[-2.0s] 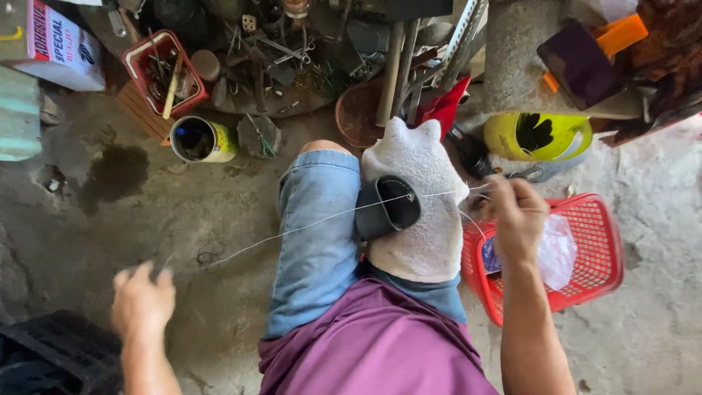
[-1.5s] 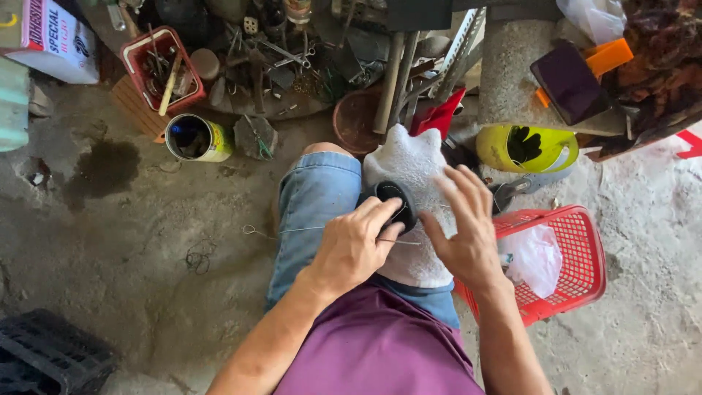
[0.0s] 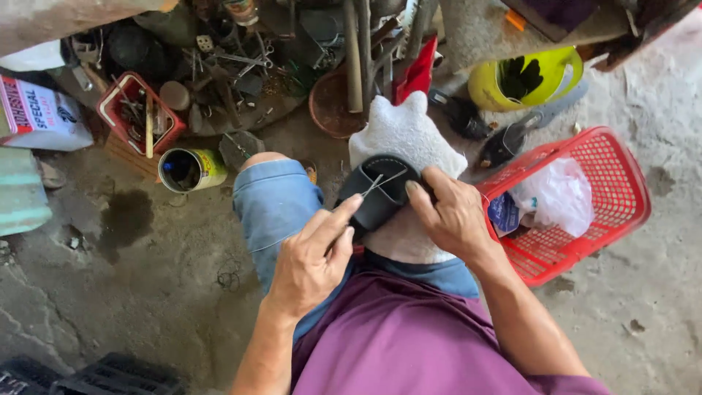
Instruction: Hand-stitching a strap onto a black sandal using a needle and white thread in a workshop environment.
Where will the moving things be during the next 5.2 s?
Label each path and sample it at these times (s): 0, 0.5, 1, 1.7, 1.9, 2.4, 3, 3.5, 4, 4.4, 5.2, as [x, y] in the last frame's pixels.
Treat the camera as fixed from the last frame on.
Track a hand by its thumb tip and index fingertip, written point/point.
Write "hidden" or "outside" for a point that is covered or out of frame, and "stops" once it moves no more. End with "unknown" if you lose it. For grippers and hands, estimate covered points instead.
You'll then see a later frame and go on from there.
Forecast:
black slide sandal: [375, 194] [377, 187] [376, 186] [374, 195] [361, 193] [365, 192] [366, 197] [362, 195] [362, 195] [365, 183] [369, 192]
stitching awl needle: [370, 189] [396, 182] [395, 180] [400, 164] [394, 167] [377, 172] [357, 178] [301, 218] [334, 198] [376, 197] [273, 249]
white thread: [391, 179] [391, 179] [391, 179] [416, 161] [404, 154] [393, 160] [358, 179] [338, 194] [345, 181] [359, 194] [332, 202]
left hand: [350, 230]/[361, 201] [375, 210]/[391, 189] [372, 208]/[391, 188] [372, 178]/[395, 165] [344, 187]/[368, 174] [363, 178]/[361, 177] [371, 182]/[338, 186] [340, 215]/[299, 219] [356, 190]/[345, 158] [387, 213]/[374, 233] [283, 267]/[273, 279]
right hand: [410, 188]/[427, 194] [410, 183]/[421, 190] [408, 182]/[420, 190] [404, 181]/[408, 177] [459, 147]/[468, 138] [437, 184]/[428, 189] [402, 176]/[372, 164] [426, 159]/[399, 147] [432, 183]/[426, 194] [385, 181]/[374, 153] [385, 189]/[393, 171]

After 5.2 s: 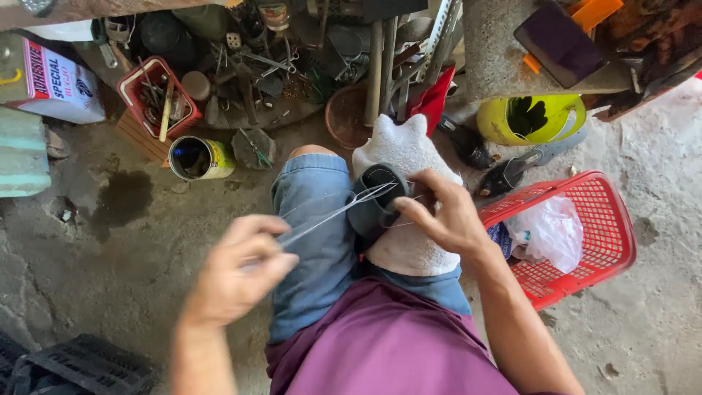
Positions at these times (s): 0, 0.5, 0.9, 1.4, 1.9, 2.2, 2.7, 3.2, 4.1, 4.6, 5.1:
black slide sandal: [377, 203] [378, 203] [389, 193] [385, 192] [383, 203] [378, 198] [380, 196] [382, 195] [380, 207] [382, 205] [381, 211]
stitching awl needle: [283, 244] [196, 257] [383, 211] [378, 215] [373, 185] [399, 194] [400, 195] [403, 188] hidden hidden [374, 205]
white thread: [351, 204] [344, 211] [285, 235] [384, 192] [384, 192] [384, 192] [384, 192] [384, 192] [408, 193] [409, 190] [380, 202]
left hand: [291, 263]/[279, 273] [198, 267]/[193, 253] [383, 202]/[385, 201] [379, 199]/[398, 191] [353, 210]/[363, 193] [375, 222]/[395, 202] [373, 221]/[397, 203] [376, 217]/[407, 190] [375, 202]/[384, 198] [389, 201]/[380, 206] [393, 208]/[354, 215]
right hand: [397, 201]/[405, 185] [464, 185]/[476, 162] [412, 179]/[423, 188] [393, 208]/[419, 203] [405, 201]/[422, 205] [408, 197]/[422, 208] [410, 197]/[422, 207] [409, 198]/[414, 207] [403, 200]/[402, 192] [418, 196]/[413, 181] [412, 211]/[389, 188]

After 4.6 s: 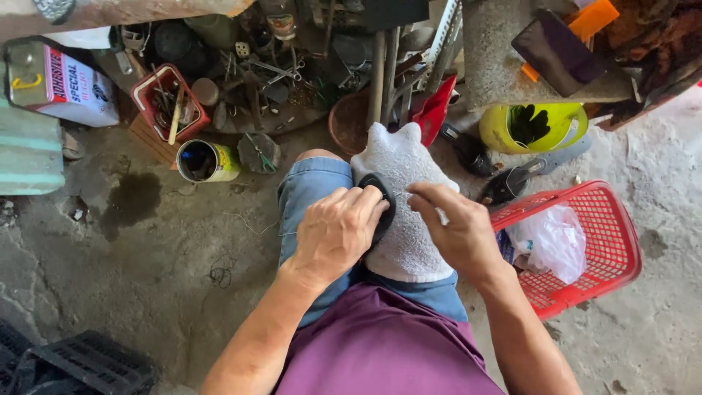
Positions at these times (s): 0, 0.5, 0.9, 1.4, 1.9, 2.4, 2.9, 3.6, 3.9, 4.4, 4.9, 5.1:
black slide sandal: [377, 207] [375, 213] [363, 212] [363, 212] [374, 202] [370, 208] [379, 206] [371, 215] [372, 214] [381, 206] stops
stitching awl needle: hidden [368, 206] [313, 217] [316, 224] [372, 220] [366, 218] [381, 212] [181, 281] [197, 283] [360, 237] [370, 237] [374, 236]
white thread: [400, 192] [371, 202] [350, 206] [363, 198] [377, 203] [377, 208] [406, 201] [315, 231] [328, 230] [385, 201] [438, 205] [412, 200]
left hand: [384, 203]/[375, 208] [386, 210]/[350, 217] [321, 221]/[285, 236] [347, 207]/[332, 227] [369, 233]/[372, 240] [367, 230]/[357, 231] [374, 204]/[367, 200] [175, 286]/[169, 287] [202, 289]/[193, 285] [369, 227]/[363, 196] [378, 221]/[390, 211] [381, 218]/[394, 209]
right hand: [412, 199]/[407, 184] [405, 213]/[383, 191] [411, 212]/[401, 186] [495, 229]/[489, 237] [388, 211]/[392, 172] [416, 206]/[425, 216] [440, 193]/[440, 206] [405, 212]/[402, 198] [469, 207]/[475, 193] [435, 203]/[438, 220] [506, 230]/[486, 249] [411, 204]/[405, 204]

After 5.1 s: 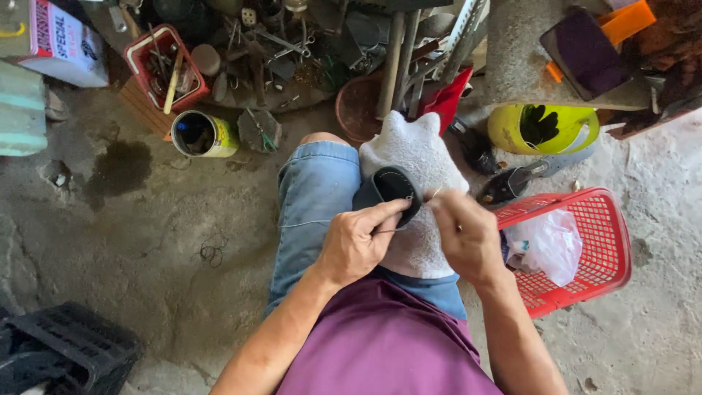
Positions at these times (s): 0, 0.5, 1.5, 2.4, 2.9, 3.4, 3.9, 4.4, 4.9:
black slide sandal: [387, 197] [390, 199] [430, 187] [430, 250] [452, 245] [453, 244] [385, 219] [373, 201] [372, 201]
stitching awl needle: [387, 230] [397, 230] [341, 195] [454, 209] [487, 201] [485, 199] [397, 175] [372, 164] hidden
white thread: [431, 196] [309, 221] [413, 181] [358, 209] [358, 209] [358, 209] [390, 185] [373, 184] [373, 187]
left hand: [396, 212]/[411, 204] [400, 212]/[414, 205] [322, 207]/[323, 185] [426, 236]/[445, 210] [446, 216]/[482, 200] [443, 214]/[481, 198] [367, 195]/[391, 173] [336, 179]/[365, 159] [346, 164]/[371, 153]
right hand: [428, 200]/[422, 200] [411, 222]/[433, 228] [458, 191]/[460, 206] [466, 220]/[469, 237] [492, 221]/[481, 225] [489, 220]/[478, 224] [373, 219]/[406, 186] [354, 210]/[386, 176] [350, 209]/[383, 170]

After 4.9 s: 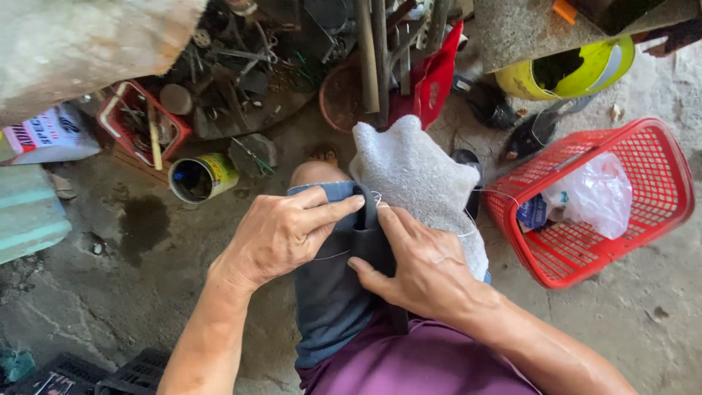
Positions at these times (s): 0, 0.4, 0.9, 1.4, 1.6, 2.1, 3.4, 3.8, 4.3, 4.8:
black slide sandal: [375, 244] [382, 268] [379, 277] [374, 269] [372, 269] [372, 269] [393, 253] [412, 256] [402, 258] [405, 249]
stitching awl needle: hidden hidden hidden [352, 216] [323, 225] [316, 238] [354, 251] [397, 213] [281, 310] [206, 333]
white thread: [378, 200] [414, 187] [396, 215] [385, 202] [374, 194] [397, 213] [365, 228] [399, 208] [332, 262] [319, 250]
left hand: [336, 219]/[359, 200] [355, 221]/[371, 209] [365, 214]/[364, 212] [362, 222]/[347, 218] [344, 233]/[301, 242] [319, 239]/[309, 258] [353, 260]/[335, 283] [389, 219]/[381, 204] [271, 334]/[267, 342] [212, 338]/[202, 341]
right hand: [354, 263]/[379, 208] [485, 187]/[489, 174] [433, 243]/[413, 247] [396, 232]/[383, 190] [399, 212]/[386, 176] [459, 264]/[449, 273] [382, 224]/[383, 191] [412, 226]/[411, 179] [385, 234]/[393, 195] [499, 181]/[508, 170]

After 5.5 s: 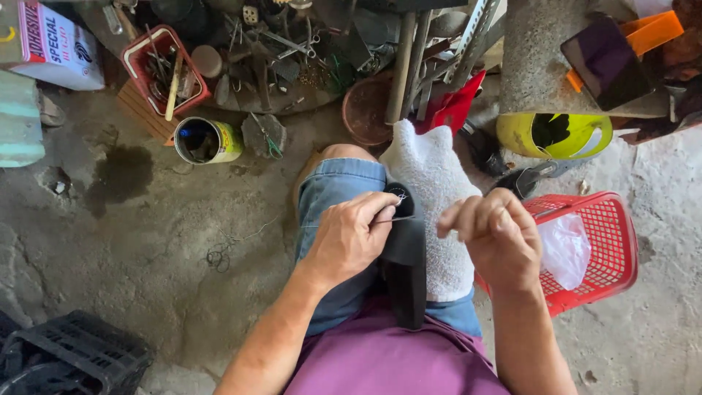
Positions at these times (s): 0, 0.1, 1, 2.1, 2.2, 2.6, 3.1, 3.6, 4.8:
black slide sandal: [404, 252] [405, 253] [400, 250] [424, 267] [424, 268] [424, 268] [378, 248] [369, 238] [384, 252]
stitching awl needle: [395, 219] [399, 220] [381, 210] [439, 222] [439, 222] [437, 220] [388, 215] [398, 207] [386, 210]
white thread: [399, 200] [400, 200] [402, 217] [402, 217] [402, 217] [402, 217] [427, 215] stops
left hand: [392, 207]/[401, 204] [395, 206]/[405, 204] [364, 220]/[377, 202] [411, 245]/[432, 229] [410, 245]/[432, 229] [409, 243]/[430, 227] [354, 226]/[384, 216] [366, 212]/[386, 211] [389, 215]/[377, 216]
right hand: [498, 211]/[484, 229] [479, 197]/[470, 211] [405, 254]/[434, 215] [448, 250]/[447, 220] [448, 250]/[446, 220] [445, 251]/[447, 220] [371, 256]/[401, 221] [365, 255]/[398, 216] [421, 234]/[414, 197]

